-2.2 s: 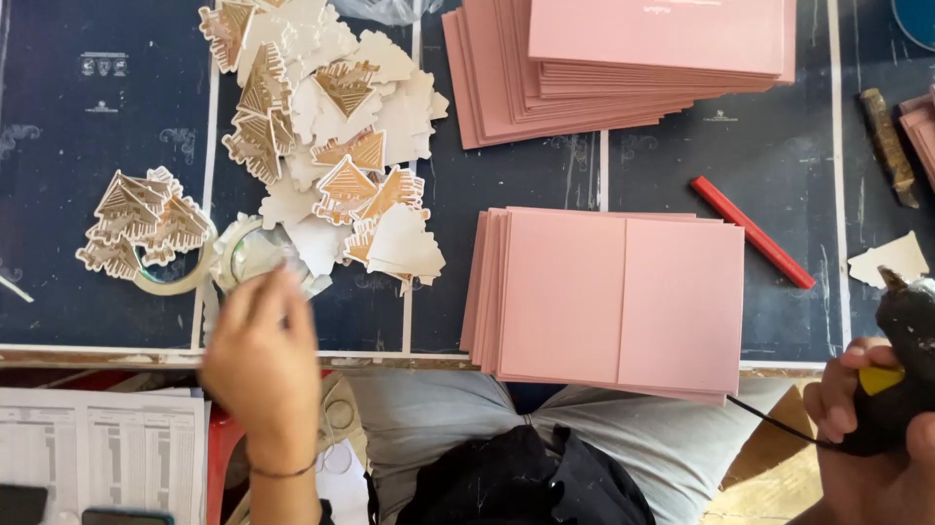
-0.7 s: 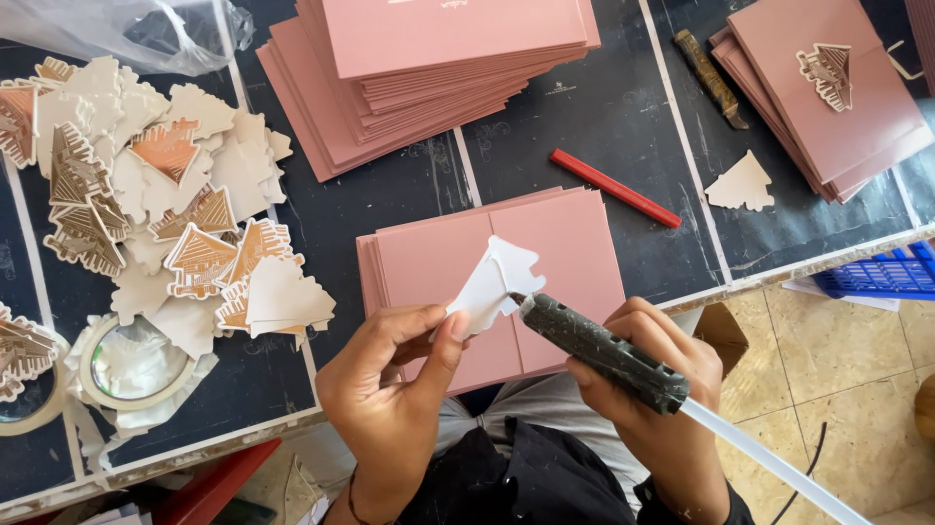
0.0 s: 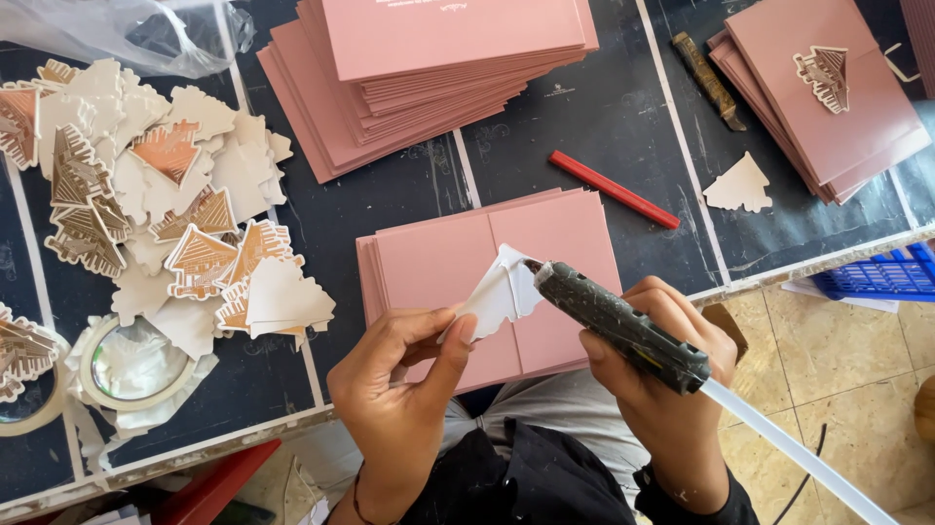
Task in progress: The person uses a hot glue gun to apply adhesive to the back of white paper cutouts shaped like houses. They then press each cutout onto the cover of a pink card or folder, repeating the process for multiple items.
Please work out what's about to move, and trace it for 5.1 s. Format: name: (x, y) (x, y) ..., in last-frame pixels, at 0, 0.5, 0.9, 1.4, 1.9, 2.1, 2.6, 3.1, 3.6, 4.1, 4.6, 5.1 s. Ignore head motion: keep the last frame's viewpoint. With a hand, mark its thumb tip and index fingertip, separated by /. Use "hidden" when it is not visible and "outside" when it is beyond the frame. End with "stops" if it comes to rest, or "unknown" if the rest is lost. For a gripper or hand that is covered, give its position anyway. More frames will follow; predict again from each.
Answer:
black hot glue gun: (619, 325) (608, 342) (705, 242) (683, 195) stops
house-shaped paper cutout: (501, 290) (497, 276) (488, 269) (472, 250) (541, 239) (551, 255) (541, 261) (580, 243) (541, 259) (527, 264) (522, 264) (519, 265)
left hand: (467, 325)/(455, 316) (455, 316)/(444, 303) (436, 304)/(428, 308) (445, 297)/(441, 297) (517, 306)/(509, 303) (498, 303)/(484, 297) (491, 295)/(481, 299) (479, 207)/(472, 206) (478, 285)/(472, 291) (493, 307)/(482, 317) stops
right hand: (583, 324)/(617, 336) (578, 342)/(618, 357) (674, 266)/(717, 242) (703, 235)/(708, 173) (529, 315)/(536, 299) (575, 283)/(590, 255) (578, 287)/(584, 277) (615, 269)/(616, 263) (574, 282)/(578, 279) (553, 285)/(567, 285) (552, 284)/(562, 288) (549, 283)/(560, 290)

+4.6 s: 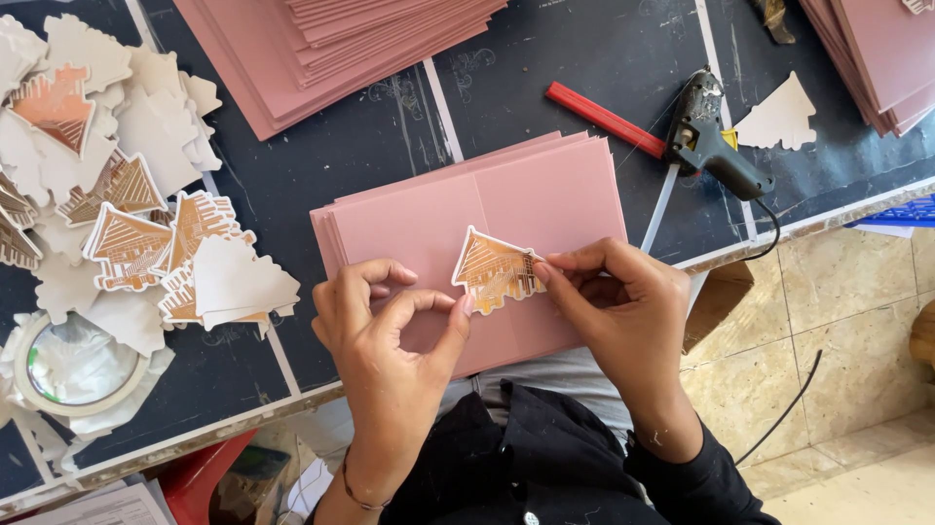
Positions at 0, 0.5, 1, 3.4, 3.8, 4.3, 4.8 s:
black hot glue gun: (710, 137) (710, 137) (710, 137) (764, 148) (832, 262) (832, 291) (836, 321)
house-shaped paper cutout: (495, 271) (492, 272) (492, 272) (449, 367) hidden hidden hidden
house-shaped paper cutout: (124, 246) (124, 246) (124, 246) (124, 246) (124, 246) (120, 256) outside
pink folded card: hidden hidden hidden (581, 75) (477, 281) stops
left hand: (469, 296)/(456, 312) (466, 297)/(457, 311) (470, 294)/(457, 315) (280, 147)/(314, 157) (450, 416)/(400, 342) (97, 272)/(60, 279) outside
right hand: (541, 265)/(554, 271) (538, 264)/(551, 273) (535, 267)/(549, 272) (749, 188)/(782, 150) (851, 211)/(826, 193) (852, 255)/(831, 232) (877, 275)/(828, 241)

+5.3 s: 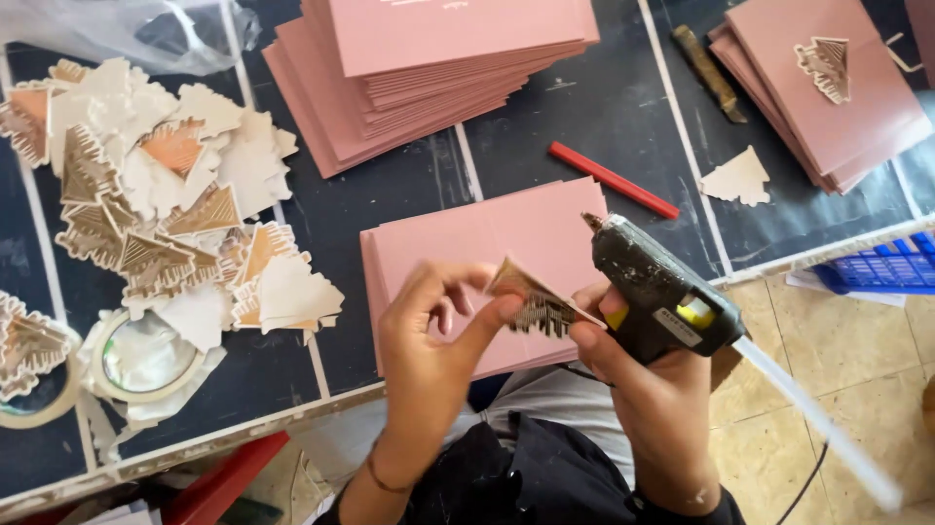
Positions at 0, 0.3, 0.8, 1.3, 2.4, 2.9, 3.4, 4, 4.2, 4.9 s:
black hot glue gun: (657, 292) (610, 319) (615, 342) (608, 330) (606, 322) (607, 342) (686, 183) (682, 191) stops
house-shaped paper cutout: (538, 302) (521, 295) (504, 294) (506, 293) (495, 280) (485, 265) (474, 249) (498, 262) (519, 267) (511, 291)
left hand: (516, 298)/(484, 274) (528, 322)/(528, 303) (490, 307)/(480, 330) (495, 306)/(487, 312) (477, 297)/(467, 308) (462, 283)/(455, 292) (453, 283)/(452, 274) (503, 296)/(494, 304) (495, 307)/(494, 305) (487, 307)/(478, 314)
right hand: (580, 332)/(608, 309) (570, 349)/(558, 327) (586, 356)/(580, 351) (578, 338)/(592, 335) (574, 328)/(601, 328) (580, 349)/(615, 347) (684, 220)/(706, 178) (507, 319)/(527, 297) (566, 282)/(575, 276) (552, 277)/(550, 264)

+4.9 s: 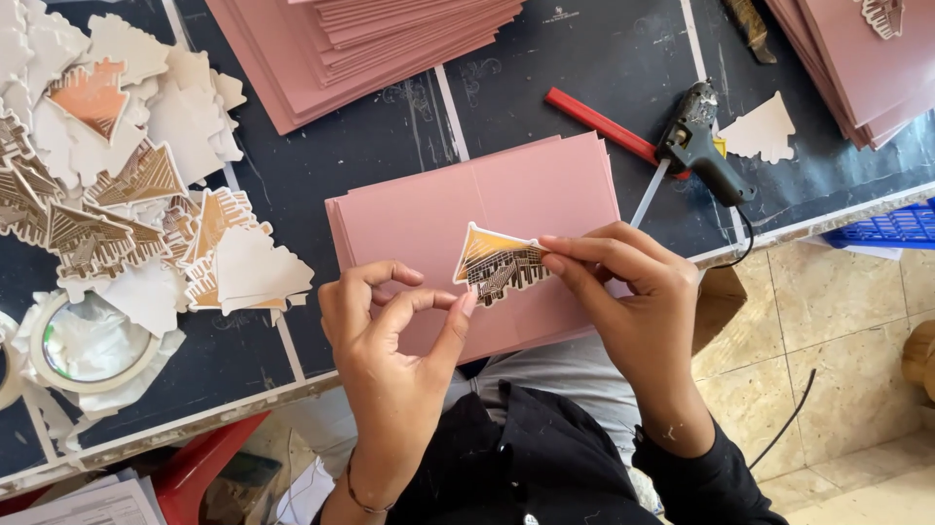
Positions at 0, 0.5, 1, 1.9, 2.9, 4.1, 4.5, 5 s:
black hot glue gun: (700, 144) (700, 144) (700, 144) (700, 144) (717, 150) (805, 137) (814, 246) (793, 267)
pink folded card: hidden hidden hidden hidden outside outside (511, 284) (506, 278)
left hand: (471, 293)/(460, 301) (470, 291)/(455, 301) (468, 289)/(455, 302) (492, 269)/(398, 208) outside outside (442, 377)/(447, 361) (136, 246)/(98, 272)
right hand: (546, 256)/(544, 241) (536, 254)/(531, 241) (534, 253)/(527, 241) (524, 255)/(550, 217) (707, 213)/(755, 164) (753, 173)/(789, 158) (859, 215)/(840, 192) (824, 226)/(819, 195)

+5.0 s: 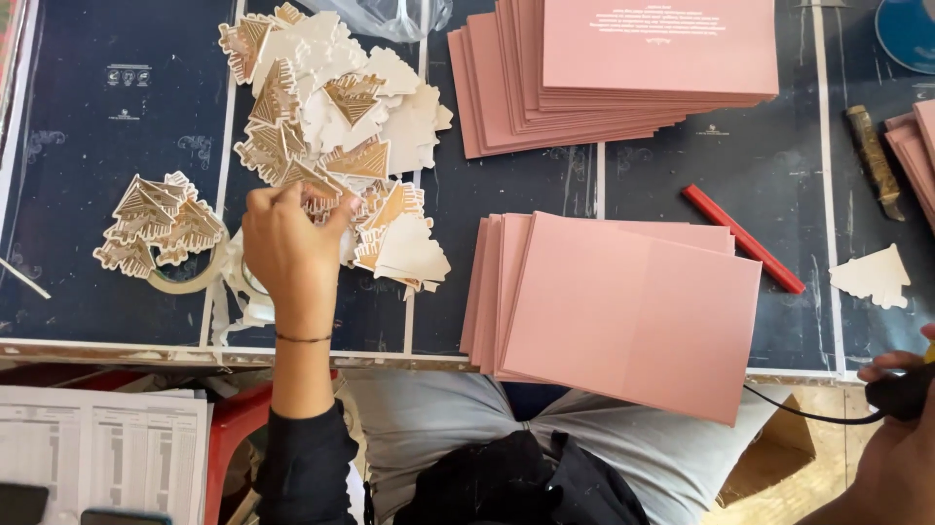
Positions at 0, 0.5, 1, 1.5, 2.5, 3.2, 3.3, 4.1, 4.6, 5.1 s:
black hot glue gun: (906, 391) (934, 467) (787, 398) (785, 383) (788, 377) (824, 342) (886, 295) (831, 253) stops
house-shaped paper cutout: (314, 187) (319, 191) (644, 302) (645, 318) (639, 300) (617, 273) (611, 272) (645, 269) (671, 267) (689, 293)
left hand: (353, 200)/(323, 209) (272, 210)/(270, 189) (611, 318)/(614, 308) (621, 327)/(618, 313) (617, 314)/(613, 301) (596, 291)/(590, 279) (591, 292)/(588, 281) unknown
right hand: outside outside (755, 404)/(748, 393) (750, 382)/(754, 380) (751, 369)/(765, 382) (798, 358)/(829, 358) (846, 335)/(893, 311) (839, 349)/(804, 323) (760, 342)/(752, 331) (762, 313)/(767, 293)

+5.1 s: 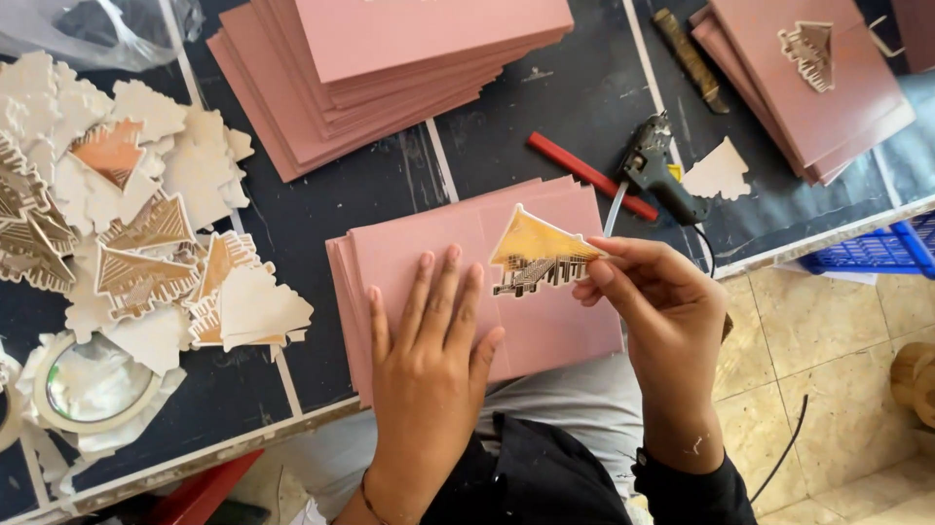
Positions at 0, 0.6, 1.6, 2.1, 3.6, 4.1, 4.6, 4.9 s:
black hot glue gun: (656, 169) (656, 169) (656, 169) (656, 169) (660, 171) (781, 183) (777, 304) (771, 306)
house-shaped paper cutout: (542, 254) (502, 277) (494, 283) (495, 282) (498, 300) (498, 300) hidden hidden
pink folded card: (434, 29) (434, 29) (434, 29) (434, 29) outside (509, 181) (475, 297) (475, 297)
left hand: (501, 326)/(478, 266) (469, 308)/(459, 316) (469, 313)/(458, 333) (470, 312)/(454, 330) (416, 9)/outside (422, 248)/(432, 222) (196, 273)/(103, 288) (94, 312)/(74, 294)
right hand: (593, 265)/(594, 243) (543, 282)/(546, 272) (532, 281)/(531, 272) (534, 279)/(530, 271) (641, 207)/(680, 160) (775, 218)/(761, 203) (812, 285)/(797, 280) (799, 287)/(778, 243)

